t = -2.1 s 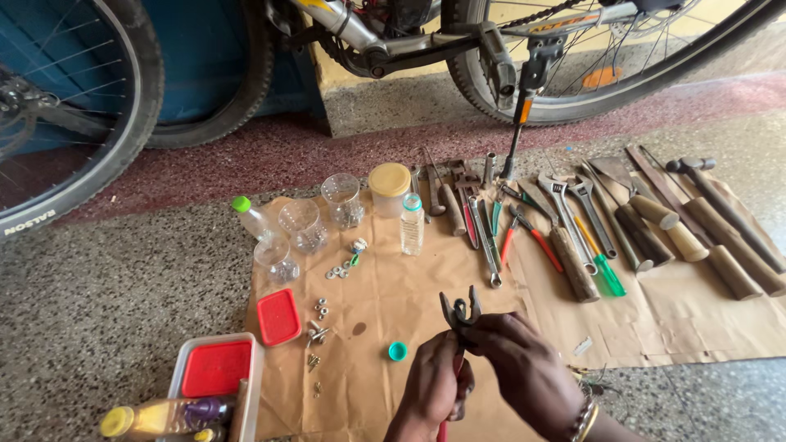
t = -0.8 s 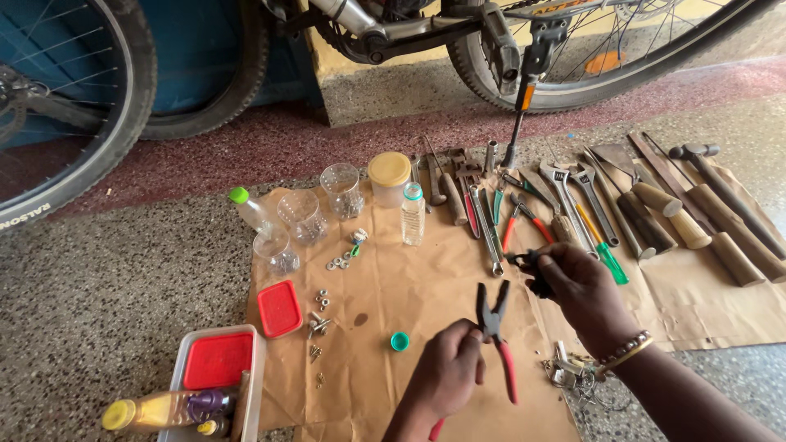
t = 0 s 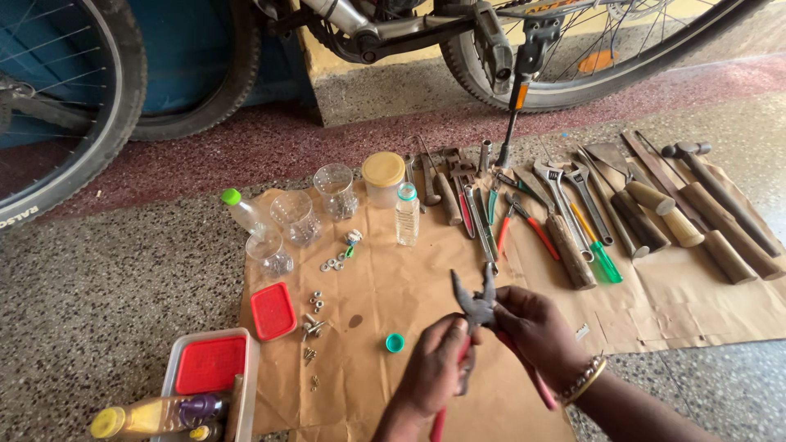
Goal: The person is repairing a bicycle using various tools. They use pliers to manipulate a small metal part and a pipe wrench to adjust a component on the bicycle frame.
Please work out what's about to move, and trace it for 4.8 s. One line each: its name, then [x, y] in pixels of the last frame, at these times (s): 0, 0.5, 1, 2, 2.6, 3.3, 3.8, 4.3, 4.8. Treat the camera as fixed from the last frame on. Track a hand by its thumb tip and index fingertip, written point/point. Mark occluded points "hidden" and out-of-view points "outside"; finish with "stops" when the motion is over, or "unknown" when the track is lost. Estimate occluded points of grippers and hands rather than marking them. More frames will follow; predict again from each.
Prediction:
red-handled combination pliers: [479, 334] [469, 329] [475, 353] [470, 364] [483, 370] [485, 367] [482, 369] [478, 360] [474, 371]
small black rag: [494, 309] [489, 324] [490, 327] [520, 320] [500, 340] [502, 336] [505, 331] [527, 311] [493, 336]
left hand: [462, 321]/[477, 343] [457, 313]/[460, 337] [509, 374]/[483, 351] [443, 382]/[461, 374] [461, 375]/[479, 378] [461, 376]/[479, 374] [455, 373]/[469, 382] [461, 378]/[462, 379] [461, 377]/[462, 378]
right hand: [492, 303]/[480, 307] [483, 323]/[477, 312] [482, 333]/[478, 338] [512, 306]/[516, 314] [503, 338]/[496, 335] [512, 332]/[496, 329] [506, 336]/[497, 334] [527, 300]/[517, 292] [496, 339]/[490, 329]

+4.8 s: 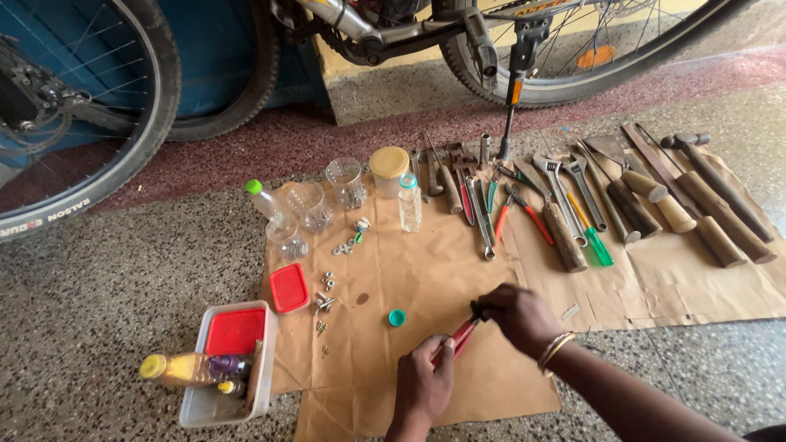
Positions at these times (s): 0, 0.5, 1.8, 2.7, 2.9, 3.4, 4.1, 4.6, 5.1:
small black rag: [481, 308] [475, 314] [478, 312] [481, 307] [482, 304] [478, 303] [478, 306] [488, 300] [506, 298]
right hand: [484, 311]/[479, 302] [487, 313]/[477, 310] [481, 314]/[473, 310] [480, 315]/[470, 308] [487, 307]/[481, 299] [483, 305]/[474, 300] [484, 319]/[469, 308] [498, 300]/[487, 293] [503, 297]/[503, 295]

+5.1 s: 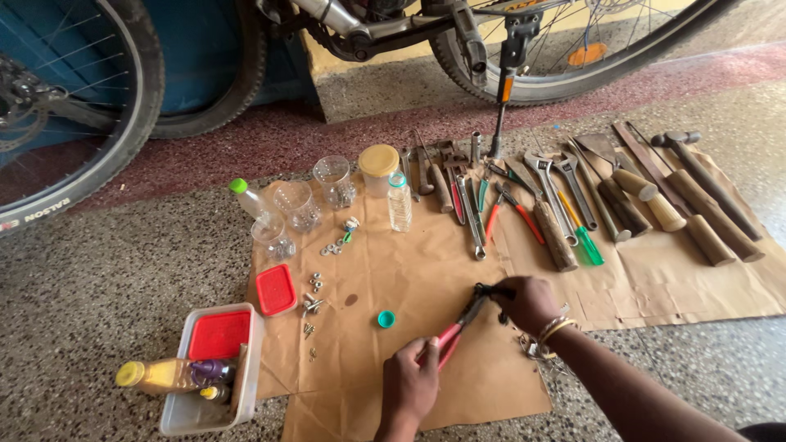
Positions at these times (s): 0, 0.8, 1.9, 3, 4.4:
red-handled combination pliers: [452, 334] [451, 333] [463, 321] [462, 331] [457, 326]
small black rag: [499, 297] [505, 279] [515, 271] [497, 269] [491, 261]
left hand: [434, 336]/[436, 340] [452, 372]/[437, 354] [465, 367]/[451, 341] [434, 326]/[461, 349] [428, 324]/[459, 346]
right hand: [496, 296]/[496, 294] [510, 263]/[499, 262] [509, 267]/[511, 264] [503, 244]/[476, 247] [496, 250]/[485, 249]

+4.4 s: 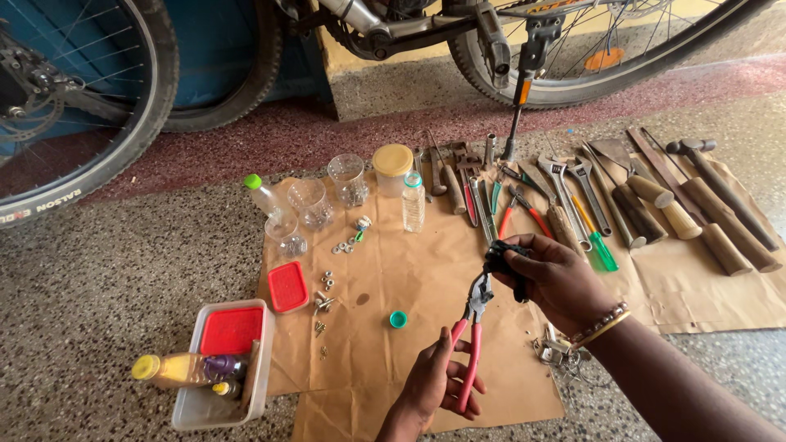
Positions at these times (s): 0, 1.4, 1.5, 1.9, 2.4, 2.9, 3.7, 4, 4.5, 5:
small black rag: [507, 264] [503, 263] [504, 267] [506, 273] [502, 273] [487, 289] [514, 281] [488, 282] [490, 279] [500, 285]
right hand: [514, 252]/[501, 252] [519, 251]/[506, 247] [515, 252]/[503, 253] [519, 257]/[503, 261] [503, 266]/[501, 261] [482, 300]/[481, 285] [519, 281]/[512, 265] [495, 277]/[489, 264] [499, 276]/[498, 263] [496, 285]/[501, 276]

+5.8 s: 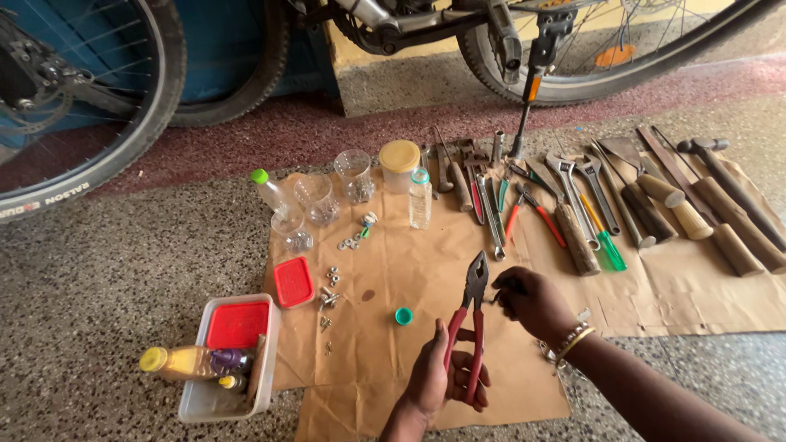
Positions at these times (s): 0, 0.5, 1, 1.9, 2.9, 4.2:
red-handled combination pliers: [469, 317] [473, 319] [476, 322] [481, 330] [478, 325] [472, 320]
small black rag: [510, 285] [521, 269] [507, 276] [497, 301] [472, 316] [495, 293]
left hand: [436, 320]/[476, 336] [440, 320]/[481, 339] [443, 320]/[482, 344] [446, 322]/[485, 352] [497, 362]/[478, 335] [444, 322]/[474, 357]
right hand: [500, 292]/[497, 289] [511, 270]/[502, 264] [506, 284]/[506, 260] [493, 299]/[488, 297] [474, 319]/[470, 314] [491, 298]/[495, 291]

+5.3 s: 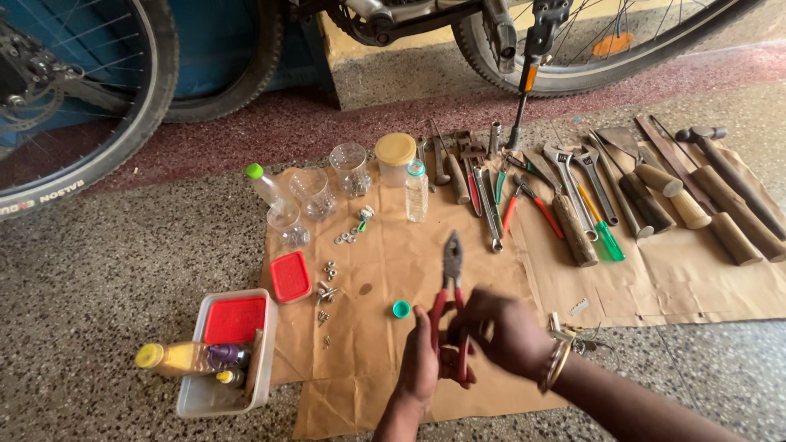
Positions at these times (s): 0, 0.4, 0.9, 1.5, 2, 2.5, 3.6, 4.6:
red-handled combination pliers: [451, 296] [440, 290] [415, 279] [478, 309] [485, 319] [498, 322] [539, 248] [540, 237]
small black rag: [462, 330] [451, 324] [488, 358] [481, 287] [502, 272] [537, 250] [648, 202] [614, 208]
left hand: [413, 310]/[446, 298] [423, 303]/[447, 288] [402, 299]/[427, 287] [459, 318]/[482, 339] [452, 319]/[488, 336] [461, 328]/[492, 345] [545, 259]/[534, 263] [556, 256]/[532, 233]
right hand: [467, 331]/[453, 327] [458, 328]/[446, 322] [499, 353]/[484, 354] [479, 286]/[473, 280] [504, 272]/[504, 265] [539, 247]/[537, 248] [661, 194]/[655, 193] [625, 203]/[619, 204]

